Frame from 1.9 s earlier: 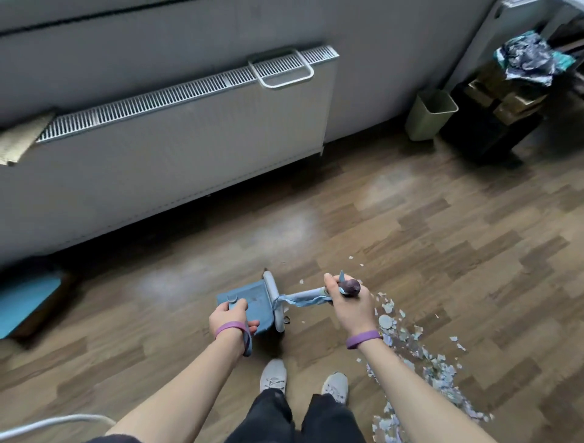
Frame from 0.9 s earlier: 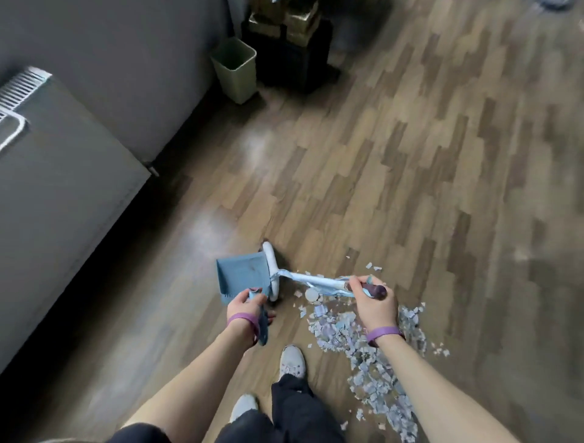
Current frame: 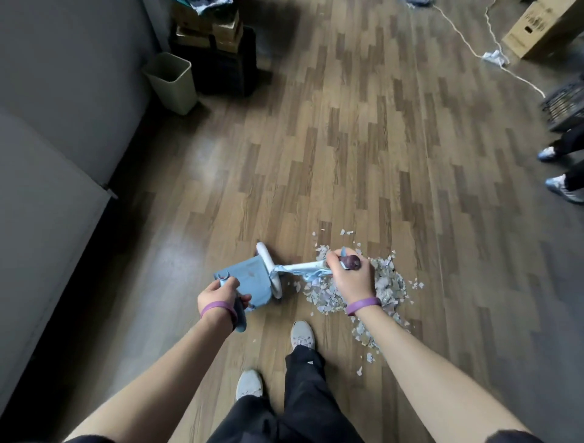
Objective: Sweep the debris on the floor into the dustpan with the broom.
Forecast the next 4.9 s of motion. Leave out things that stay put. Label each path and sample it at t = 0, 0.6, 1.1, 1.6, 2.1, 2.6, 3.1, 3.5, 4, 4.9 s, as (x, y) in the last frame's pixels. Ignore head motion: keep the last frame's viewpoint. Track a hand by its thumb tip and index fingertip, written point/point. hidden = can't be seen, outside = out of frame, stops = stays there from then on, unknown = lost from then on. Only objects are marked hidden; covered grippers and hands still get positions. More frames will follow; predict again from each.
broom with blue cloth strip: (297, 269) (289, 339) (414, 308) (430, 297) (464, 331) outside (476, 370) (449, 266) (509, 270) (518, 246)
blue long-handled dustpan: (246, 282) (225, 351) (354, 311) (369, 295) (402, 295) (454, 386) (433, 322) (407, 237) (430, 229) (430, 229)
pile of paper scraps: (370, 290) (370, 290) (370, 290) (370, 290) (370, 290) (370, 290) (370, 290) (388, 278) (395, 287) (395, 287)
left hand: (237, 285)/(236, 282) (238, 347)/(229, 341) (354, 304)/(337, 299) (360, 275)/(358, 273) (403, 288)/(408, 293) (441, 355)/(453, 359) (418, 297)/(428, 299) (404, 240)/(408, 239) (419, 221)/(427, 222) (414, 224)/(416, 224)
right hand: (330, 256)/(337, 272) (319, 335)/(321, 344) (451, 319)/(447, 313) (463, 293)/(466, 315) (499, 299)/(504, 336) outside (468, 329)/(478, 345) (469, 258)/(468, 263) (549, 272)/(549, 267) (507, 261)/(500, 257)

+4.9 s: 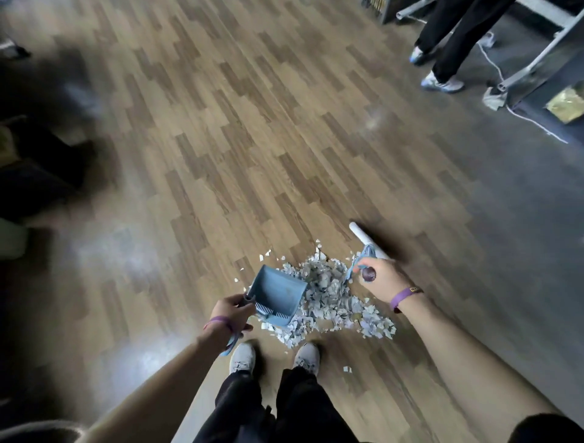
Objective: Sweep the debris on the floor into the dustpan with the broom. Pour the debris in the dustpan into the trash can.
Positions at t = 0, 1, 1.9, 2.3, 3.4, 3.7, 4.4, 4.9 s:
broom with blue cloth strip: (367, 252) (245, 327) (254, 315) (257, 312) (184, 341) (214, 332) (198, 344) (183, 341)
blue long-handled dustpan: (276, 295) (185, 321) (183, 312) (178, 308) (163, 314) (170, 321) (176, 328) (165, 333)
pile of paper scraps: (327, 300) (281, 309) (268, 307) (271, 304) (265, 321) (264, 320) (249, 332) (230, 325)
left hand: (254, 307)/(257, 302) (167, 318)/(160, 327) (158, 316)/(153, 319) (157, 315)/(148, 321) (153, 323)/(146, 327) (156, 329)/(150, 332) (160, 334)/(153, 336) (141, 339)/(135, 342)
right hand: (365, 278)/(358, 276) (247, 391)/(234, 390) (253, 332)/(261, 332) (257, 343)/(258, 347) (197, 386)/(190, 392) (221, 383)/(216, 389) (210, 399)/(207, 403) (212, 390)/(205, 399)

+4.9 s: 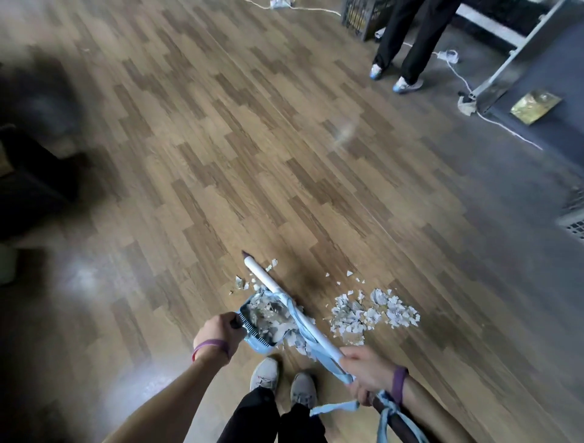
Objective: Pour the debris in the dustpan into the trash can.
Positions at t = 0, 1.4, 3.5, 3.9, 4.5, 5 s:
broom with blue cloth strip: (301, 320) (227, 322) hidden outside outside outside
blue long-handled dustpan: (265, 321) (187, 347) outside outside outside outside
pile of paper scraps: (285, 322) (187, 342) outside outside outside outside
left hand: (241, 329)/(238, 333) (139, 363)/(133, 379) outside outside outside outside
right hand: (344, 362)/(345, 369) (272, 347)/(279, 334) unknown

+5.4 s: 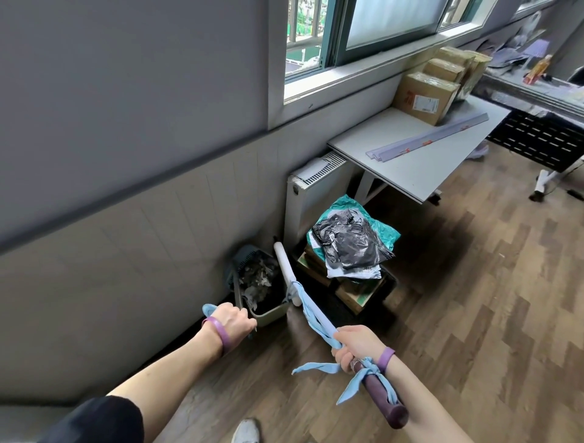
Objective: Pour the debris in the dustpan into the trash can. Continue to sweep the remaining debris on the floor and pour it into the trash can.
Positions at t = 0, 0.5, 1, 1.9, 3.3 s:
broom with blue cloth strip: (312, 307) (308, 308) (309, 314) (319, 313) (313, 319)
pile of paper scraps: (259, 279) (258, 279) (259, 284) (269, 291) hidden
left hand: (247, 319)/(249, 316) (245, 326)/(244, 323) (246, 330)/(247, 326) (252, 335)/(241, 346) (218, 365)/(227, 355)
right hand: (333, 335)/(326, 340) (330, 337)/(325, 343) (329, 346)/(330, 352) (339, 347)/(336, 353) (335, 362)/(328, 367)

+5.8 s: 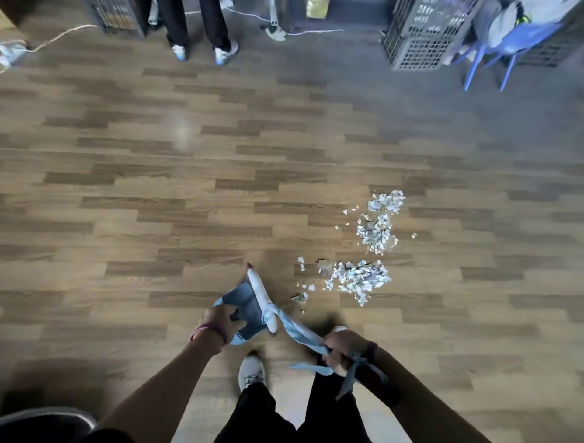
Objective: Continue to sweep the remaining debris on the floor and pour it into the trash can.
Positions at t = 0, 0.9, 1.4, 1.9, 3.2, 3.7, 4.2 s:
broom with blue cloth strip: (290, 324) (424, 252) (390, 246) (342, 269) (382, 222) (377, 215) (372, 210)
blue long-handled dustpan: (243, 311) (372, 251) (334, 237) (287, 257) (314, 223) (254, 236) (310, 208)
pile of paper scraps: (367, 256) (442, 197) (375, 237) stops
left hand: (244, 323)/(237, 324) (366, 259)/(356, 263) (328, 244)/(326, 248) (288, 274)/(284, 276) (308, 231)/(306, 235) (243, 253)/(240, 254) (291, 220)/(292, 214)
right hand: (324, 348)/(329, 358) (451, 268)/(457, 267) (422, 265)/(426, 265) (368, 283)/(364, 289) (409, 233)/(418, 233) unknown

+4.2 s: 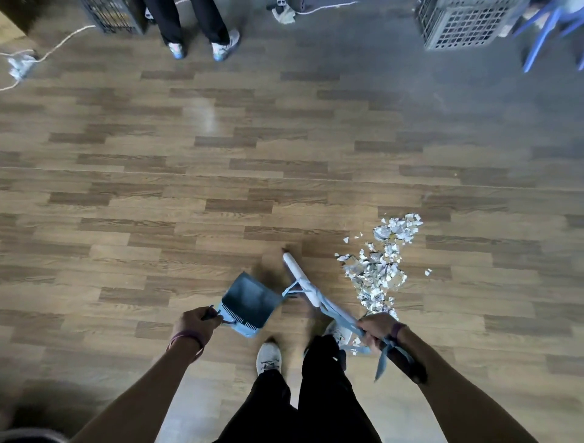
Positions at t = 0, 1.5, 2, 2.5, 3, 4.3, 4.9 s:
broom with blue cloth strip: (328, 308) (467, 174) (441, 238) (427, 308) (399, 377) (382, 252) (399, 185)
blue long-handled dustpan: (248, 303) (415, 122) (409, 145) (413, 188) (433, 227) (417, 160) (415, 154)
pile of paper scraps: (380, 267) (403, 236) (407, 250) (407, 269) (427, 287) (426, 212) (445, 153)
left hand: (221, 321)/(218, 319) (388, 120)/(384, 122) (399, 130)/(388, 132) (398, 165)/(389, 162) (420, 200)/(421, 197) (406, 157)/(403, 156) (407, 154)/(407, 156)
right hand: (358, 328)/(361, 333) (470, 193)/(463, 197) (438, 283)/(436, 275) (402, 349)/(398, 339) (364, 377)/(363, 377) (349, 238)/(351, 241) (365, 182)/(374, 175)

